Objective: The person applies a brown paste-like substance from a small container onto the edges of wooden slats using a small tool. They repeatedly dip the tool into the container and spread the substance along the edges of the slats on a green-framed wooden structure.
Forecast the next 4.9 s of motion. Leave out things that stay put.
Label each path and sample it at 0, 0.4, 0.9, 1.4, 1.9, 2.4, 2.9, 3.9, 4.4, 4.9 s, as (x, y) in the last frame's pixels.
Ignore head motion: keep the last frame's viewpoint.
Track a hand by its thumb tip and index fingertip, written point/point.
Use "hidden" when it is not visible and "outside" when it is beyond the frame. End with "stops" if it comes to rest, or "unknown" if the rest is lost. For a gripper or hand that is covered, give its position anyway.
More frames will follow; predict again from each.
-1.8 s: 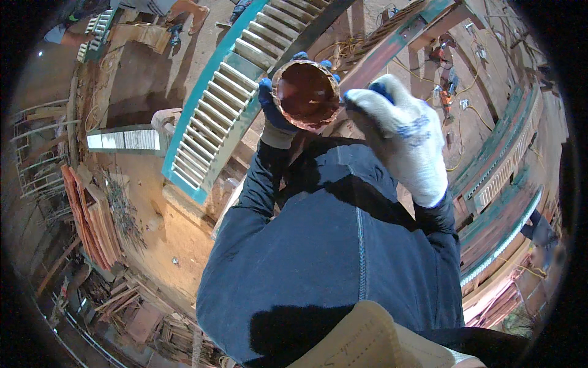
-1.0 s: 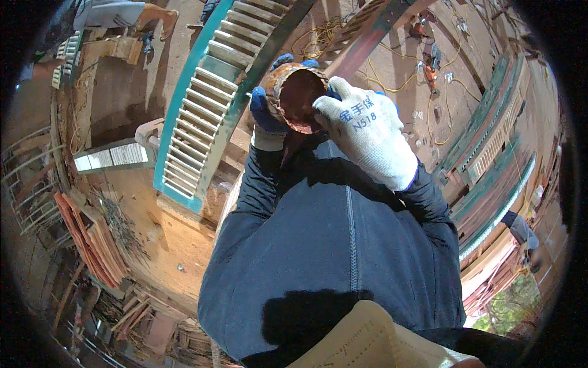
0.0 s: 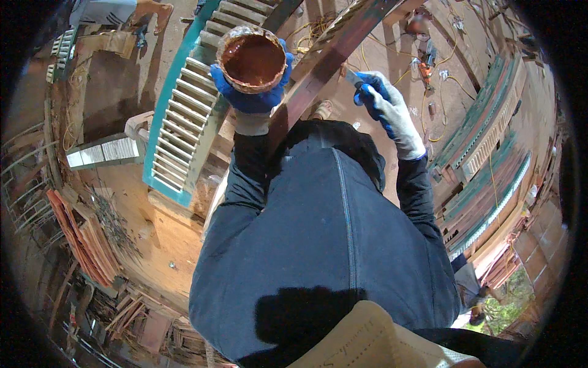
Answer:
small metal putty knife: (355, 79) (320, 87) (324, 81) (318, 85) (319, 87) (326, 74) (328, 72) (325, 87) (321, 85) (325, 91)
right hand: (363, 87)/(353, 79) (346, 98)/(321, 84) (348, 93)/(325, 79) (341, 101)/(317, 84) (344, 99)/(322, 82) (350, 93)/(327, 76) (349, 89)/(330, 71) (348, 102)/(327, 88) (344, 99)/(327, 89) (350, 101)/(328, 90)

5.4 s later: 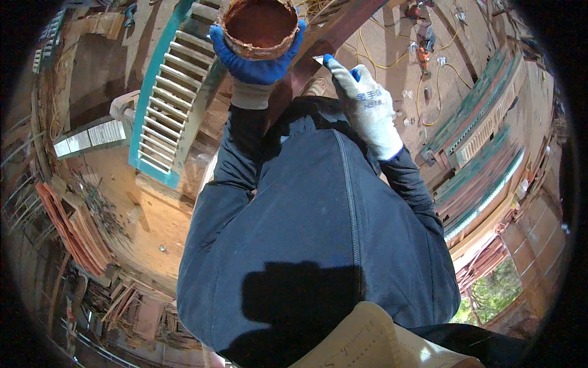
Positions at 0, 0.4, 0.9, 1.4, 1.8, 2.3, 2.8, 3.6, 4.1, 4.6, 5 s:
small round tub of brown paste: (259, 27) (278, 40) (292, 53) (288, 37) (248, 26) (256, 30) (257, 29) (250, 29) stops
small metal putty knife: (323, 60) (367, 64) (321, 66) (346, 52) (329, 66) (319, 69) (325, 63) (338, 56) (343, 49) (346, 40) (334, 46)
left hand: (208, 38)/(250, 7) (218, 35)/(263, 8) (231, 41)/(282, 11) (227, 31)/(274, 9) (189, 41)/(237, 4) (195, 42)/(238, 7) (201, 39)/(243, 8) (194, 39)/(232, 6) (196, 42)/(229, 9) (195, 37)/(233, 6) (207, 43)/(234, 18)
right hand: (340, 88)/(326, 63) (373, 83)/(376, 62) (328, 82)/(323, 68) (364, 55)/(353, 50) (341, 84)/(337, 68) (331, 93)/(323, 68) (335, 89)/(329, 62) (348, 78)/(346, 62) (360, 68)/(346, 49) (363, 62)/(353, 47) (356, 70)/(340, 49)

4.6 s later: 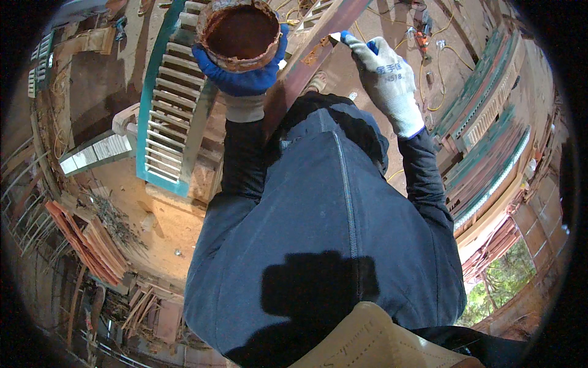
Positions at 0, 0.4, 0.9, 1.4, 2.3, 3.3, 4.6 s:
small metal putty knife: (340, 37) (328, 45) (332, 51) (333, 37) (328, 48) (334, 41) (326, 52)
left hand: (184, 51)/(218, 14) (198, 55)/(222, 26) (193, 50)/(221, 19) (200, 44)/(225, 17) (190, 53)/(223, 18) (197, 49)/(223, 18) (191, 46)/(231, 12)
right hand: (360, 58)/(348, 44) (353, 67)/(334, 47) (355, 65)/(339, 53) (353, 58)/(340, 42) (352, 64)/(331, 46) (357, 62)/(342, 45) (344, 71)/(330, 51)

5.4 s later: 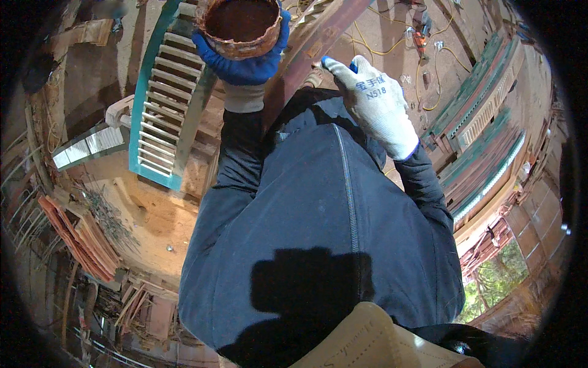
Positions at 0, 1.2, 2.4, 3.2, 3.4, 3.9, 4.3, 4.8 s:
small round tub of brown paste: (241, 24) (212, 4) outside outside hidden hidden hidden hidden
small metal putty knife: (322, 64) (354, 16) outside hidden outside outside outside hidden
left hand: (195, 34)/(228, 4) (236, 0)/outside unknown
right hand: (347, 82)/(330, 63) (367, 24)/(344, 11) outside unknown

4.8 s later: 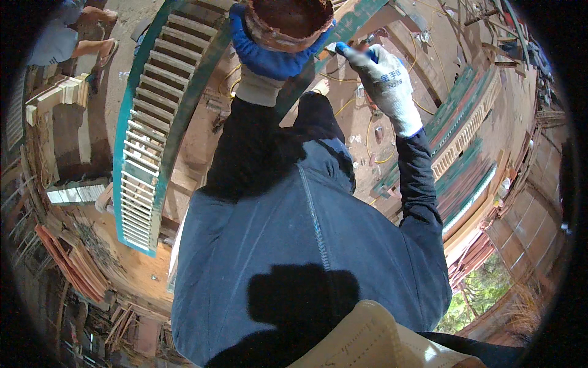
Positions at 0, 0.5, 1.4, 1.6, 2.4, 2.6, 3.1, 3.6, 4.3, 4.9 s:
small metal putty knife: (336, 48) (347, 53) (346, 40) (345, 52) (389, 34) (402, 23) (379, 38) (385, 26) (343, 40) (376, 31)
right hand: (360, 68)/(349, 55) (371, 67)/(358, 54) (365, 62)/(353, 48) (367, 67)/(354, 53) (402, 49)/(398, 36) (424, 37)/(412, 23) (394, 50)/(381, 36) (395, 43)/(388, 29) (360, 64)/(348, 46) (387, 58)/(376, 32)

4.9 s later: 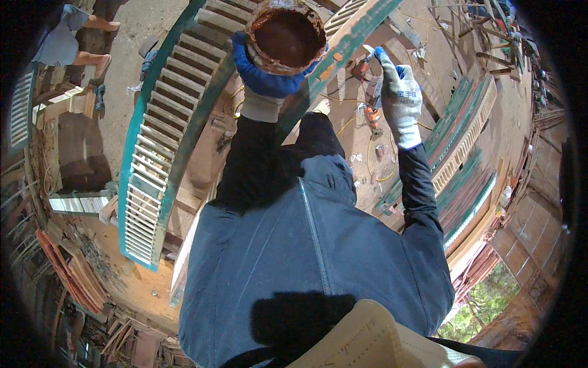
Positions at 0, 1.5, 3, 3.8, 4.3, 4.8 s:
small metal putty knife: (374, 52) (359, 65) (337, 66) (337, 63) (346, 54) (361, 69)
left hand: (229, 39)/(276, 16) (226, 39)/(281, 15) (235, 35)/(268, 15) (230, 38)/(267, 14) (235, 40)/(266, 17) (228, 37)/(263, 12)
right hand: (385, 76)/(373, 52) (368, 80)/(363, 62) (362, 81)/(351, 74) (364, 80)/(350, 69) (366, 73)/(356, 66) (373, 76)/(356, 67)

